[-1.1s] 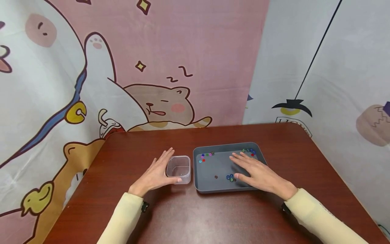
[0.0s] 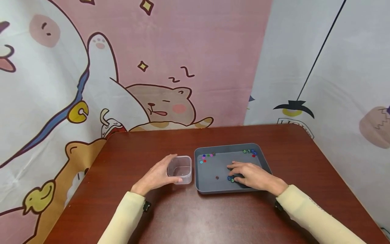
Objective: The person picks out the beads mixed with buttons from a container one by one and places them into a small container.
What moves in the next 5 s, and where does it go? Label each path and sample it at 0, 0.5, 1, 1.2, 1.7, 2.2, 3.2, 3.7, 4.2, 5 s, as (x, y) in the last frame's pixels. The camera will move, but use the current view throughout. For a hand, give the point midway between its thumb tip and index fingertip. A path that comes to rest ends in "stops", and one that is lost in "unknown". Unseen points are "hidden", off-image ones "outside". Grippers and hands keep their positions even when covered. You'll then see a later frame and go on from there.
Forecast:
blue glass bead: (232, 177) (232, 176) (228, 166) (223, 163) (200, 157) (183, 159) (183, 168) stops
right hand: (236, 179) (237, 178) (231, 169) (227, 165) (204, 159) (186, 161) (203, 161) (225, 169) (234, 175) (237, 179)

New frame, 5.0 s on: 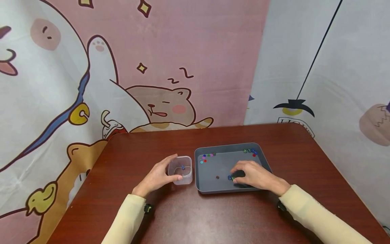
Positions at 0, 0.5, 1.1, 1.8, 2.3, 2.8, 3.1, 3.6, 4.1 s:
green glass bead: (233, 179) (233, 179) (233, 178) (234, 177) (229, 169) (219, 163) (209, 161) (193, 160) (184, 160)
right hand: (237, 179) (235, 180) (236, 180) (237, 178) (232, 170) (222, 165) (212, 163) (196, 161) (187, 162)

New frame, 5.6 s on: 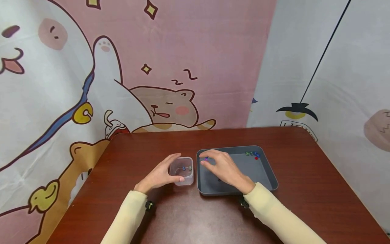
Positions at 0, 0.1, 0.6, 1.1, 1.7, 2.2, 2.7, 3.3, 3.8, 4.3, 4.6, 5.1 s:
right hand: (204, 161) (207, 159) (223, 157) (234, 165) (235, 174) (235, 177) (236, 179) (236, 181) (236, 182) (236, 181) (236, 180) (235, 175)

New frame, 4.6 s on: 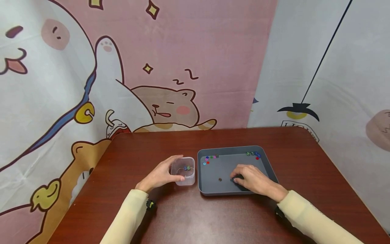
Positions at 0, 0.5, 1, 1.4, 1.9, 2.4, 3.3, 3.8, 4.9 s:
blue glass bead: (233, 179) (231, 173) (228, 167) (222, 162) (210, 157) (198, 157) (186, 165) (188, 167) (191, 169)
right hand: (237, 179) (235, 175) (232, 169) (226, 163) (214, 159) (200, 159) (190, 166) (192, 167) (217, 157)

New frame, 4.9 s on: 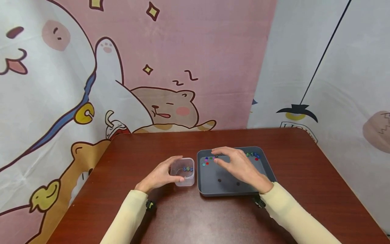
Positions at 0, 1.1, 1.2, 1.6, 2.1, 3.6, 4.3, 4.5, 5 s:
right hand: (216, 158) (220, 150) (220, 151) (219, 156) (219, 158) (221, 161) (222, 162) (222, 161) (223, 156)

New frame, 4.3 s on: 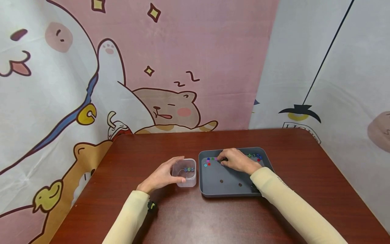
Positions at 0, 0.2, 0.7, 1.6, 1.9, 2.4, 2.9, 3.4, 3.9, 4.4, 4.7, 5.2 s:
dark amber glass bead: (219, 161) (220, 161) (220, 155) (216, 147) (209, 148) (199, 153) (191, 160) (190, 164) (183, 173) stops
right hand: (223, 162) (224, 162) (224, 156) (220, 148) (213, 149) (203, 155) (196, 162) (194, 166) (201, 158) (220, 147) (232, 144) (249, 146)

